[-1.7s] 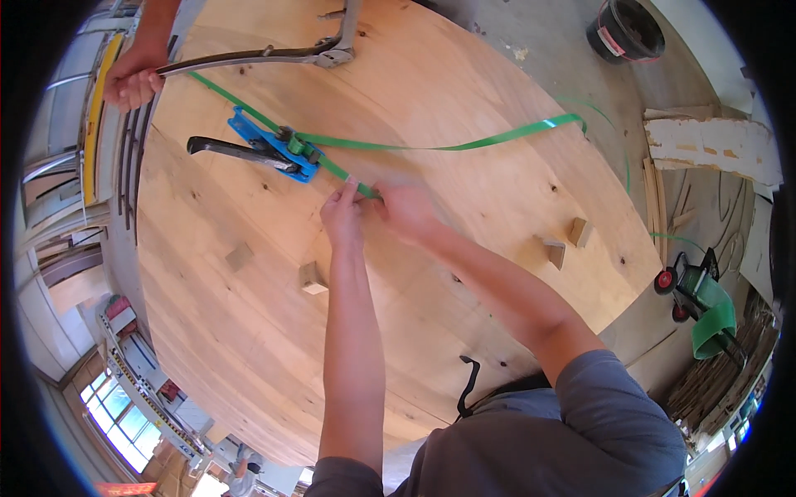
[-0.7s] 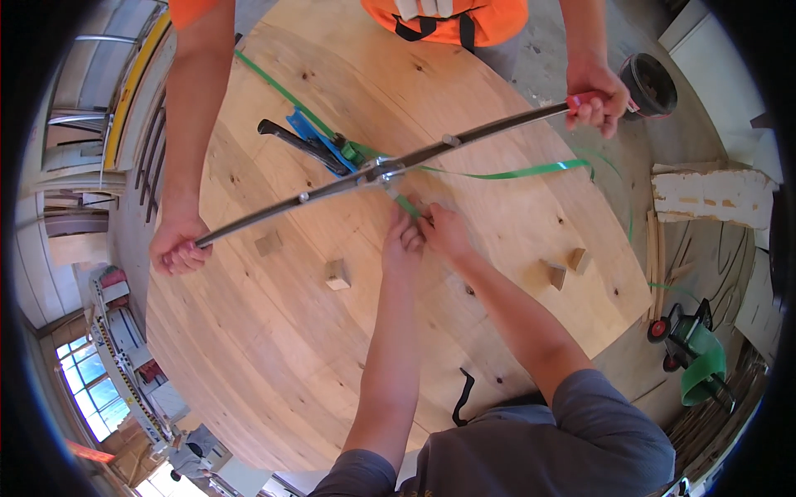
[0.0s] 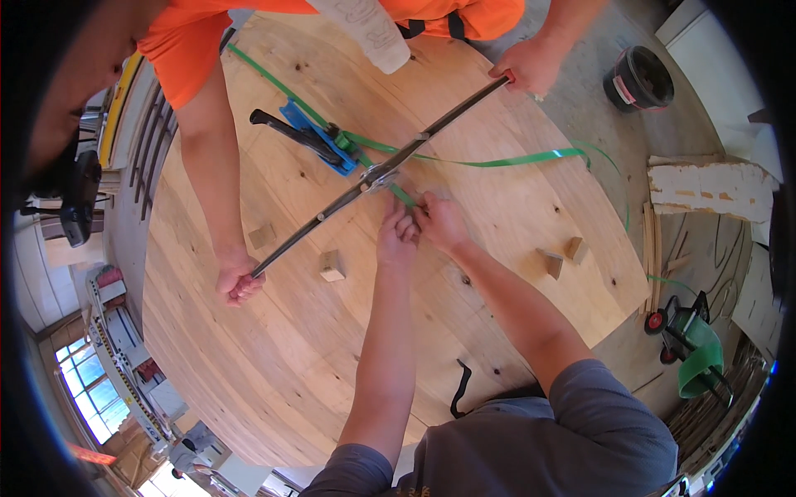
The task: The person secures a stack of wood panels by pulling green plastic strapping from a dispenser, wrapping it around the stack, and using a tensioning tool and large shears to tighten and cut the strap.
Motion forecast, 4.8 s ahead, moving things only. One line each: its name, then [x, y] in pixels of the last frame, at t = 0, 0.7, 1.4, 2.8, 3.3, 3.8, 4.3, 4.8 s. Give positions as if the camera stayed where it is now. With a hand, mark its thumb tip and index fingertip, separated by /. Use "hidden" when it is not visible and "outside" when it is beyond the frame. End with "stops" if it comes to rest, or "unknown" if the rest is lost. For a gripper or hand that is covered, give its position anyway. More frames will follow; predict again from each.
green plastic strap: [403, 196] [403, 198] [407, 198] [451, 236] [454, 239] [452, 244] [458, 248] [447, 241]
left hand: [402, 209]/[394, 188] [400, 210]/[394, 187] [399, 256]/[403, 248] [471, 254]/[472, 266] [479, 251]/[471, 262] [476, 251]/[471, 255] [472, 258]/[472, 268] [413, 203]/[412, 215]
right hand: [419, 209]/[424, 206] [418, 209]/[423, 206] [420, 207]/[425, 208] [491, 268]/[489, 265] [513, 291]/[507, 281] [500, 290]/[500, 295] [501, 280]/[507, 279] [501, 286]/[500, 281]

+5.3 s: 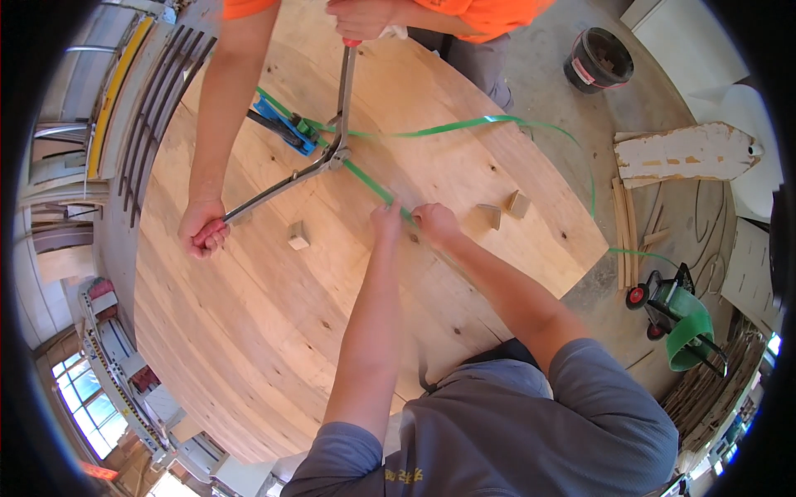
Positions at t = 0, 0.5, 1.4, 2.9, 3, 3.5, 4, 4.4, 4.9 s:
green plastic strap: [381, 193] [396, 211] [398, 219] [398, 213] [399, 214] [397, 212] [401, 211] [404, 209] [390, 197]
small metal strap seal: hidden [385, 232] [388, 204] [387, 203] [386, 204] hidden hidden hidden [399, 206]
left hand: [399, 197]/[399, 212] [378, 217]/[381, 214] [386, 200]/[384, 202] [381, 201]/[378, 196] [386, 200]/[385, 200] [388, 200]/[387, 203] [392, 198]/[392, 200] stops

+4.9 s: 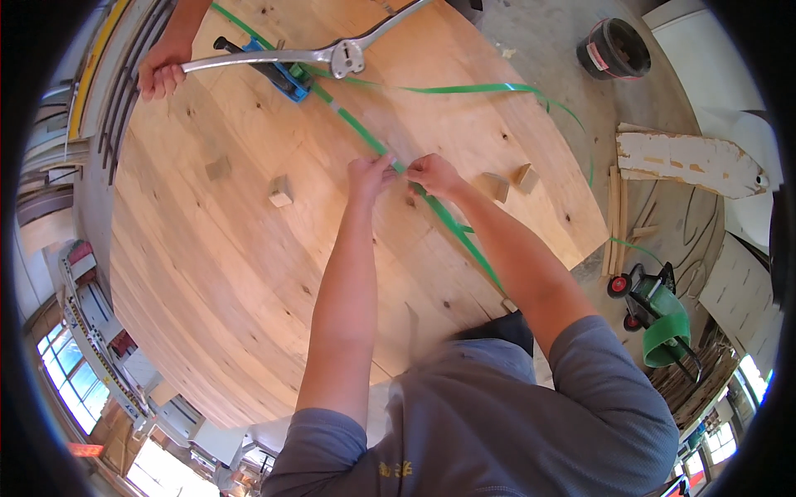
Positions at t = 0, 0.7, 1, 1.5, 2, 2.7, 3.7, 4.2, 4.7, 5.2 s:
green plastic strap: [388, 155] [389, 150] [388, 141] [394, 133] [396, 126] [423, 177] [425, 175] [426, 186] [429, 189] [431, 192]
small metal strap seal: [397, 165] [405, 164] [406, 161] [416, 162] [421, 168] hidden [421, 157] [419, 167] stops
left hand: [391, 155]/[391, 160] [405, 164]/[403, 163] [396, 150]/[399, 164] [402, 148]/[403, 157] [406, 149]/[408, 157] [399, 156]/[405, 151] [406, 148]/[408, 156] stops
right hand: [407, 175]/[410, 185] [415, 171]/[413, 175] [407, 162]/[410, 169] [416, 162]/[420, 172] [420, 160]/[422, 170] [422, 159]/[424, 173] [422, 154]/[427, 159] [421, 170]/[428, 165] [427, 168]/[433, 163] [426, 173]/[431, 172]

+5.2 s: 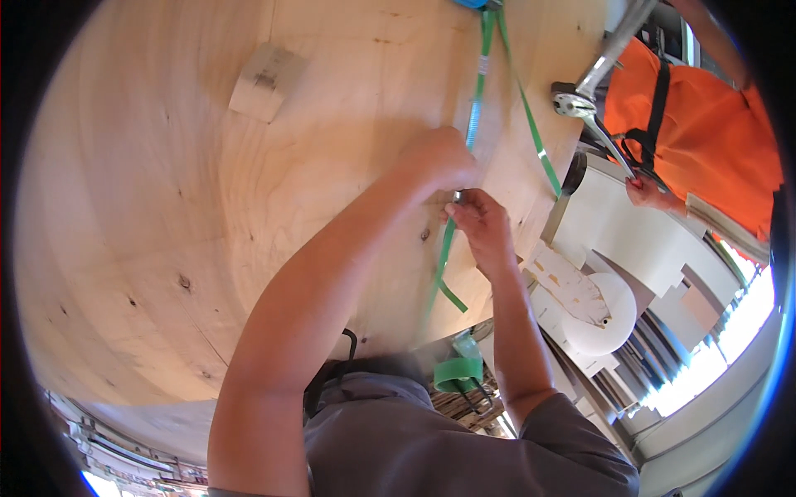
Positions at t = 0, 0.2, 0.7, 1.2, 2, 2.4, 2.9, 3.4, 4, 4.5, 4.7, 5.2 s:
green plastic strap: [449, 231] [454, 176] [423, 141] [425, 147] [423, 209] [421, 207] [423, 214] [421, 213] [421, 216] [428, 199] [428, 197] [430, 189]
small metal strap seal: [456, 196] [451, 195] [422, 169] [417, 162] hidden hidden hidden hidden hidden hidden hidden hidden
left hand: [464, 159]/[448, 170] [460, 155]/[445, 163] [404, 210]/[403, 227] [418, 233]/[414, 249] [421, 235]/[421, 243] [420, 235]/[420, 244] [425, 235]/[421, 247] [422, 234]/[421, 240] [420, 235]/[419, 241] [425, 238]/[423, 246] [422, 236]/[420, 246] [420, 232]/[419, 244]
right hand: [456, 205]/[453, 203] [455, 201]/[446, 197] [424, 176]/[420, 178] [416, 165]/[409, 166] [434, 172]/[422, 171] [432, 171]/[421, 170] [427, 179]/[423, 171] [426, 175]/[422, 166] [429, 187]/[421, 182] [434, 209]/[424, 213] [434, 213]/[423, 218] [432, 203]/[423, 205]

